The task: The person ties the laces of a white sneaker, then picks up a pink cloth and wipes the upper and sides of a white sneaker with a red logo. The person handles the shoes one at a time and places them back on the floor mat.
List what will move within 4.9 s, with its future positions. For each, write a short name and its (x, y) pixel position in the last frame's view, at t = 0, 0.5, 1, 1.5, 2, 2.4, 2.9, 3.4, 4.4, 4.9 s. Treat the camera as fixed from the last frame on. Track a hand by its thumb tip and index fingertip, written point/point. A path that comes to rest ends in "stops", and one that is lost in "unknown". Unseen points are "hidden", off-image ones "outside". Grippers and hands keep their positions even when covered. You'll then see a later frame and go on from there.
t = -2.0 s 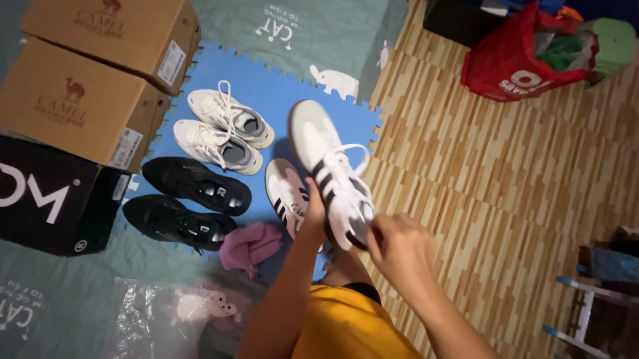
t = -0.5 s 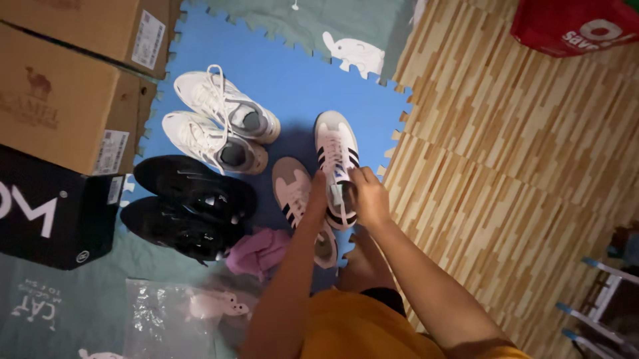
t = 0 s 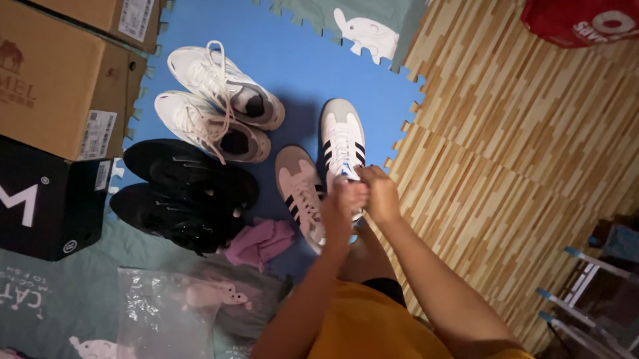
white sneaker with black stripes: (342, 156) (346, 160) (348, 151) (363, 149) (362, 154) (348, 160) (341, 163) (340, 158) (342, 157) (339, 165)
left hand: (342, 186)/(353, 184) (360, 192)/(358, 188) (359, 172)/(369, 174) (360, 171)/(368, 170) (359, 170)/(367, 168) (336, 166)/(342, 162) (343, 178)/(347, 172) (350, 183)/(351, 172) (349, 178)/(350, 173) (351, 188)/(344, 189)
right hand: (363, 184)/(356, 170) (399, 169)/(398, 167) (394, 209)/(394, 189) (381, 193)/(383, 191) (406, 203)/(399, 193) (386, 209)/(389, 208) (378, 176)/(379, 172) (367, 169)/(369, 163) (356, 170)/(362, 166) (352, 171)/(353, 170)

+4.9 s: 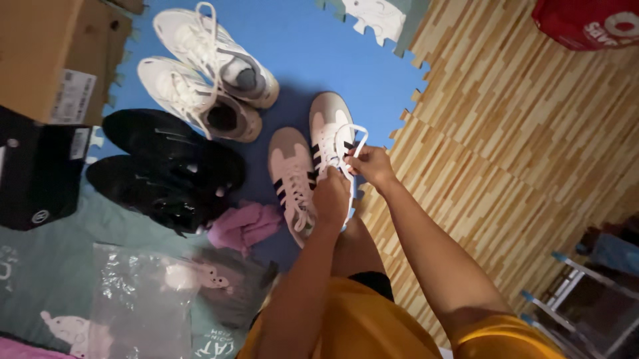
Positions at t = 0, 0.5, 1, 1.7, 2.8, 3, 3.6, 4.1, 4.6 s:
white sneaker with black stripes: (332, 150) (330, 153) (333, 157) (338, 156) stops
left hand: (343, 175)/(336, 176) (367, 268)/(362, 261) (378, 290)/(377, 285) (340, 191)/(339, 182) (347, 185)/(325, 164) (341, 187)/(322, 168) (347, 186)/(327, 173) (337, 183)/(323, 171) (334, 182)/(319, 172)
right hand: (346, 158)/(347, 156) (349, 160)/(348, 149) (350, 195)/(347, 195) (355, 168)/(356, 165) (358, 169)/(359, 167) (363, 169)/(364, 161) (361, 168)/(361, 166) (382, 140)/(396, 133) (436, 153)/(439, 148)

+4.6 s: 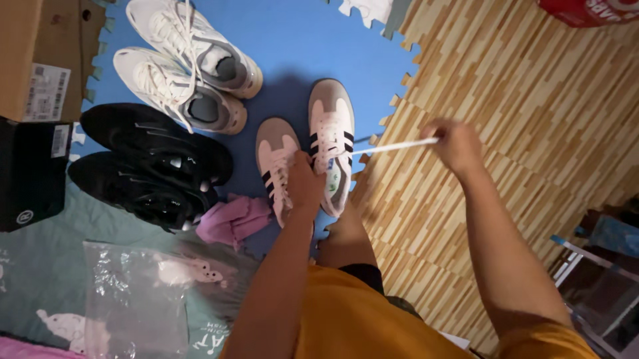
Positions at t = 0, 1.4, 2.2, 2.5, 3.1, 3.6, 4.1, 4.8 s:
left hand: (325, 170)/(309, 160) (378, 193)/(382, 190) (373, 186)/(370, 185) (354, 153)/(357, 152) (355, 123)/(354, 115) (346, 167)/(344, 159) (347, 165)/(344, 162) (382, 265)/(374, 262)
right hand: (427, 138)/(430, 132) (382, 197)/(383, 178) (382, 215)/(379, 214) (381, 208)/(378, 203) (370, 161)/(372, 161) (356, 152)/(364, 156) (347, 155)/(355, 160) (351, 157)/(351, 153)

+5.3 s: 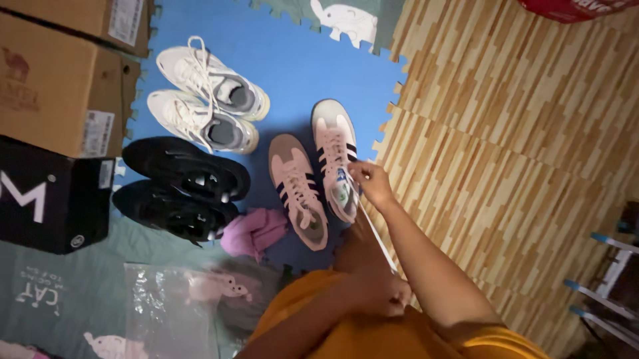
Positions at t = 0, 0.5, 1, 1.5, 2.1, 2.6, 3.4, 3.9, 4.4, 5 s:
white sneaker with black stripes: (335, 159) (339, 159) (340, 160) (340, 159) (341, 157) (339, 155) (342, 158) (345, 161) (348, 170) (341, 170)
left hand: (395, 302)/(396, 297) (339, 194)/(336, 180) (336, 186)/(333, 177) (334, 183)/(331, 177) (353, 187)/(350, 176) (349, 182)/(352, 178) (361, 241)/(363, 239) (341, 195)/(342, 192) (333, 141)/(340, 138) (354, 152)/(361, 151)
right hand: (351, 172)/(350, 165) (346, 173)/(349, 172) (347, 173)/(346, 169) (352, 171)/(352, 168) (349, 171)/(353, 174) (355, 181)/(358, 177) (360, 195)/(355, 204) (393, 183)/(387, 189) (392, 169)/(389, 165) (367, 157)/(369, 146)

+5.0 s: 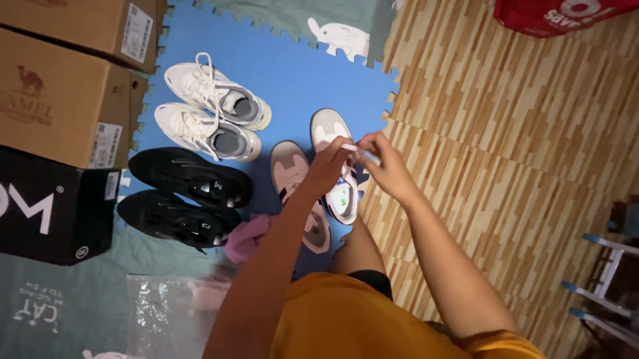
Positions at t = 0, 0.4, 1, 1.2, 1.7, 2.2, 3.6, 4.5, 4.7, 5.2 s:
left hand: (348, 149)/(354, 149) (345, 145)/(352, 142) (348, 164)/(344, 160) (346, 182)/(346, 176) (284, 186)/(280, 186) (330, 192)/(327, 183) (339, 170)/(337, 169) (336, 189)/(340, 191) (336, 186)/(339, 188) (336, 191)/(338, 186)
right hand: (360, 153)/(362, 143) (357, 159)/(359, 148) (368, 159)/(361, 157) (365, 169)/(361, 169) (403, 154)/(406, 151) (352, 185)/(351, 177) (345, 174)/(346, 170) (348, 188)/(344, 185) (348, 183)/(348, 179) (353, 179)/(349, 178)

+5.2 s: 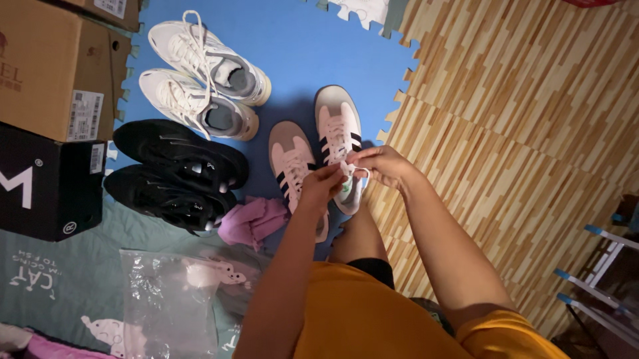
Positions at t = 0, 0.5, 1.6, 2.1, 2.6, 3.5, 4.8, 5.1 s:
white sneaker with black stripes: (339, 148) (339, 148) (327, 150) (306, 154) (301, 92) (293, 83) hidden hidden
white sneaker with black stripes: (295, 177) (295, 177) (292, 166) (275, 172) (270, 127) (251, 93) hidden hidden
left hand: (339, 173)/(341, 167) (319, 172)/(315, 166) (295, 207)/(288, 199) (301, 214)/(294, 210) (282, 210)/(277, 204) (267, 209)/(261, 201) outside outside
right hand: (358, 162)/(354, 160) (373, 152)/(376, 148) (351, 188)/(357, 161) (302, 200)/(317, 194) (313, 149)/(328, 147) (326, 158)/(329, 138) outside outside

